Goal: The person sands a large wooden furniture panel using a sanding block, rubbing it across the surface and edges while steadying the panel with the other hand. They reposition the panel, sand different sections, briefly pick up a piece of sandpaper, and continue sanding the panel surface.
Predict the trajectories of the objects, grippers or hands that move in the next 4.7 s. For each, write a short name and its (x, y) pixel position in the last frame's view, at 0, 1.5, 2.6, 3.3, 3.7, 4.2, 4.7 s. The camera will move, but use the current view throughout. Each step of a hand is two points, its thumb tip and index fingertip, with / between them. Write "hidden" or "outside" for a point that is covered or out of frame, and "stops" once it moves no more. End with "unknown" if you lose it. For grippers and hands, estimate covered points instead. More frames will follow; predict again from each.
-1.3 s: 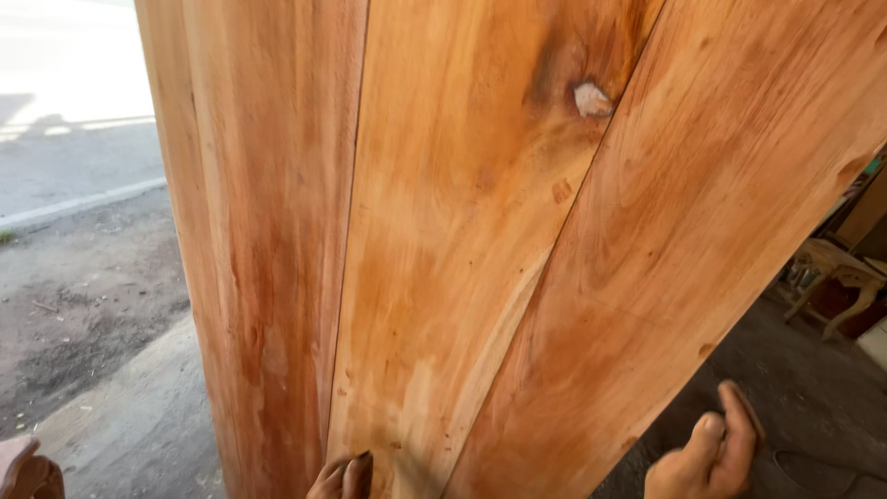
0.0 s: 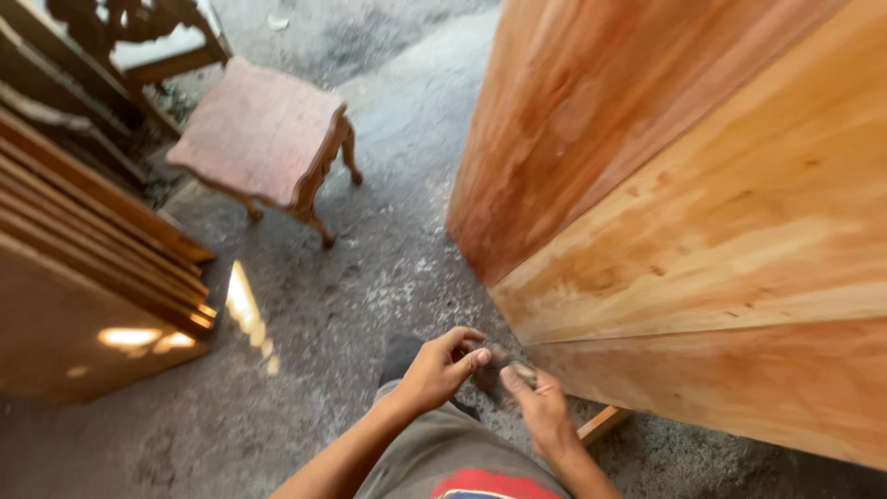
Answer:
small carved wooden stool: (259, 136) (329, 207) (379, 287) hidden hidden hidden hidden
folded piece of sandpaper: (496, 366) (378, 292) hidden outside hidden hidden hidden
left hand: (482, 353)/(477, 340) (262, 193)/(256, 203) (339, 332)/(344, 303) outside unknown
right hand: (512, 371)/(499, 362) (390, 286)/(393, 285) (404, 381)/(414, 371) outside unknown

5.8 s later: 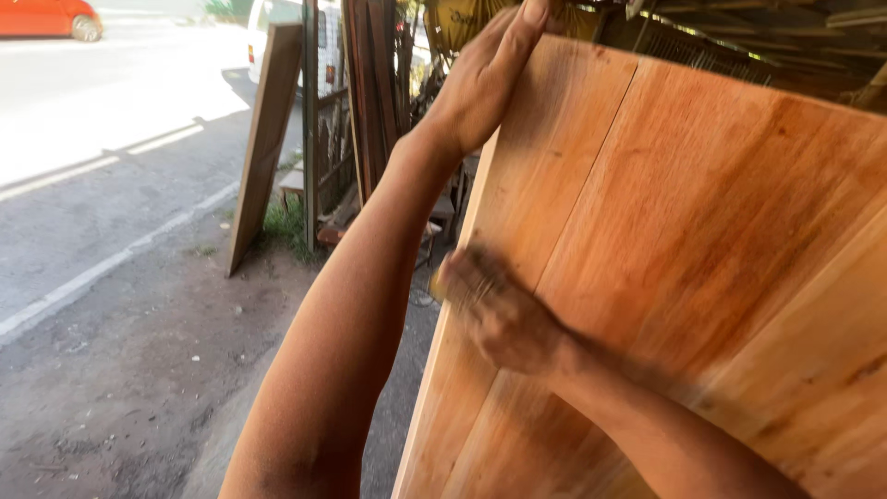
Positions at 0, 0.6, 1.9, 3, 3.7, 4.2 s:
folded piece of sandpaper: (455, 277) (558, 110) (587, 23) (875, 138) outside outside
left hand: (530, 15)/(552, 22) (534, 24)/(552, 24) (507, 14)/(538, 31) (836, 162)/(735, 97) (883, 177)/(744, 90) (835, 189)/(731, 118)
right hand: (474, 280)/(447, 253) (545, 181)/(515, 148) (542, 102)/(554, 50) outside outside outside

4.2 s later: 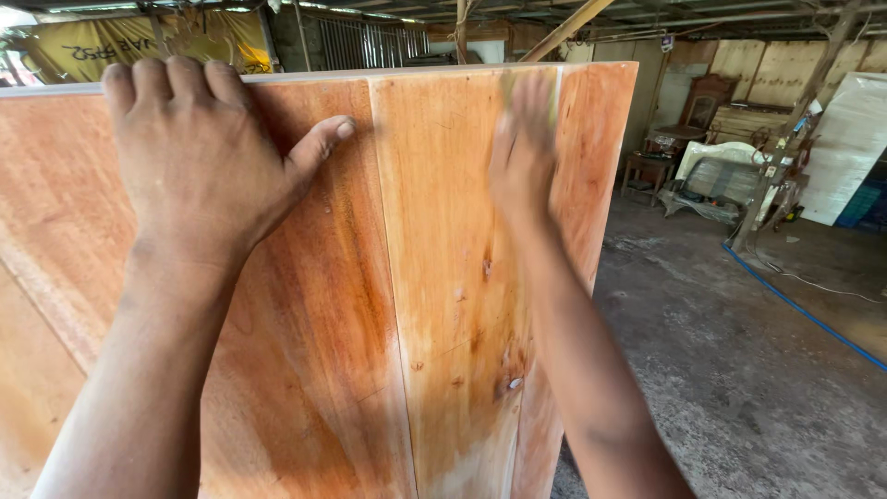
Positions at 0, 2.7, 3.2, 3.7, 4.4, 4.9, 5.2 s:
folded piece of sandpaper: (529, 97) (418, 330) (420, 362) (450, 305) (459, 210) (459, 239) (460, 253)
left hand: (326, 140)/(202, 106) (304, 152)/(253, 158) unknown
right hand: (502, 119)/(506, 84) (404, 384)/(407, 352) (405, 391)/(405, 360) (435, 328)/(440, 294) (443, 281)/(451, 249) (445, 294)/(450, 262) (444, 299)/(453, 268)

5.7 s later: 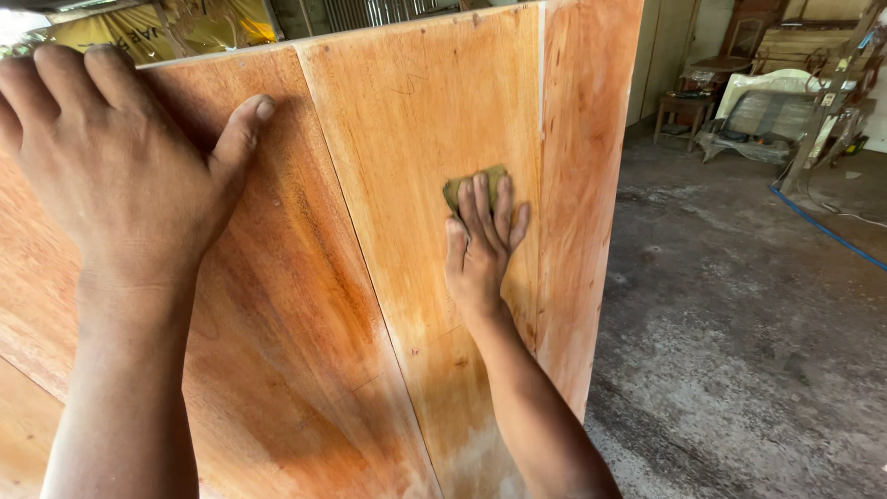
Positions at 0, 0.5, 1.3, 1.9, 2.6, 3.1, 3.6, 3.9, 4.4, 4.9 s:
folded piece of sandpaper: (475, 191) (492, 242) (497, 267) (491, 248) (485, 223) (491, 282) (491, 275) (490, 290) (488, 228) (488, 253)
left hand: (232, 145)/(119, 130) (240, 142)/(122, 121) (247, 144)/(111, 90) (239, 148)/(111, 95) (249, 155)/(103, 90) (248, 152)/(123, 97) (245, 153)/(108, 89) (248, 151)/(105, 91) (251, 147)/(102, 85) (259, 146)/(83, 69)
right hand: (458, 254)/(466, 220) (476, 268)/(481, 236) (474, 269)/(478, 236) (482, 289)/(486, 267) (469, 259)/(476, 237) (474, 282)/(482, 258) (474, 269)/(479, 249) (474, 270)/(476, 254) (474, 262)/(479, 243) (470, 255)/(476, 230)

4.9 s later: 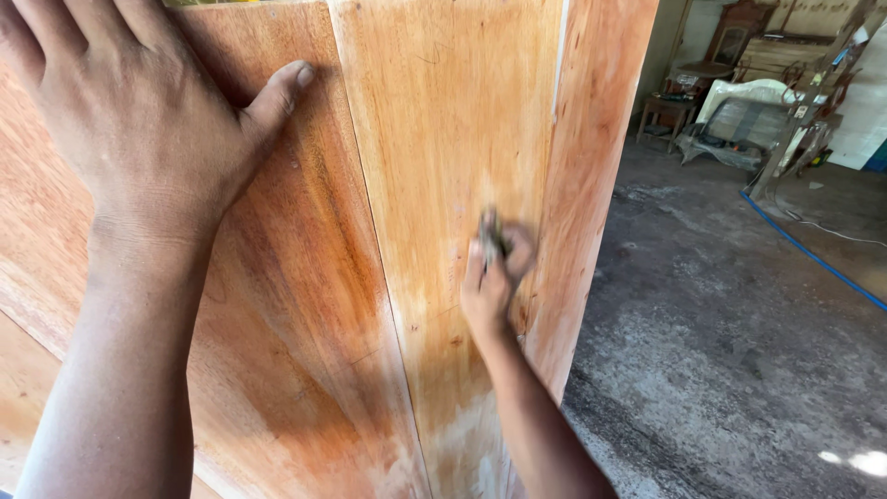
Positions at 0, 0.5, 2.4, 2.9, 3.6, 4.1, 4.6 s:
folded piece of sandpaper: (492, 236) (479, 316) (280, 418) (217, 486) (70, 313) (93, 424) outside
left hand: (274, 104)/(86, 1) (287, 92)/outside (303, 425)/(307, 431) (256, 459)/(228, 431) (143, 301)/(95, 266) (131, 399)/(87, 371) outside
right hand: (473, 237)/(482, 212) (462, 290)/(465, 276) (273, 398)/(277, 378) (339, 3)/(344, 7) outside outside/(360, 9) outside/(353, 14)

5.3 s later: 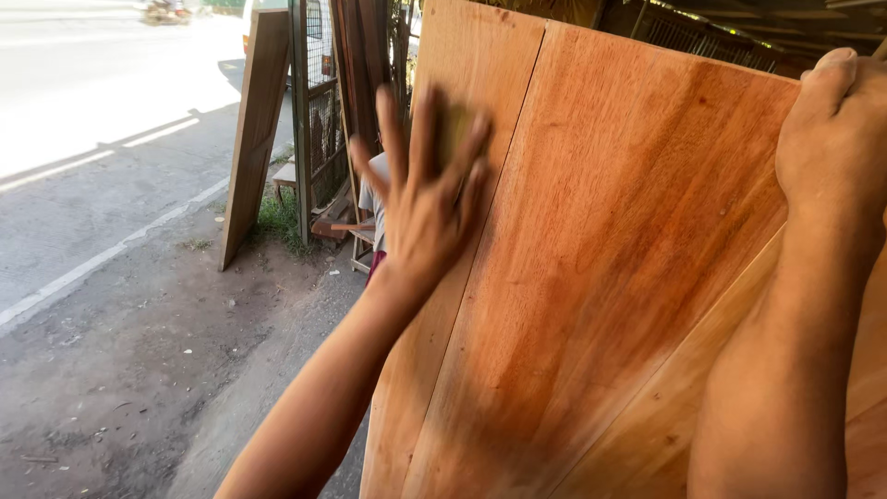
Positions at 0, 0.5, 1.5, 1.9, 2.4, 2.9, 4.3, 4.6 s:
folded piece of sandpaper: (455, 133) (472, 58) (466, 54) (398, 303) (444, 373) (477, 395) (525, 153) (531, 156)
left hand: (484, 161)/(485, 118) (500, 108)/(501, 66) (492, 110)/(501, 67) (386, 318)/(394, 304) (422, 362)/(422, 339) (447, 376)/(458, 371) unknown
right hand: (842, 80)/(800, 124) (845, 87)/(801, 104) (836, 88)/(793, 107) (760, 139)/(776, 106) (457, 368)/(448, 348) (502, 376)/(480, 360) (488, 155)/(473, 125) (474, 166)/(473, 134)

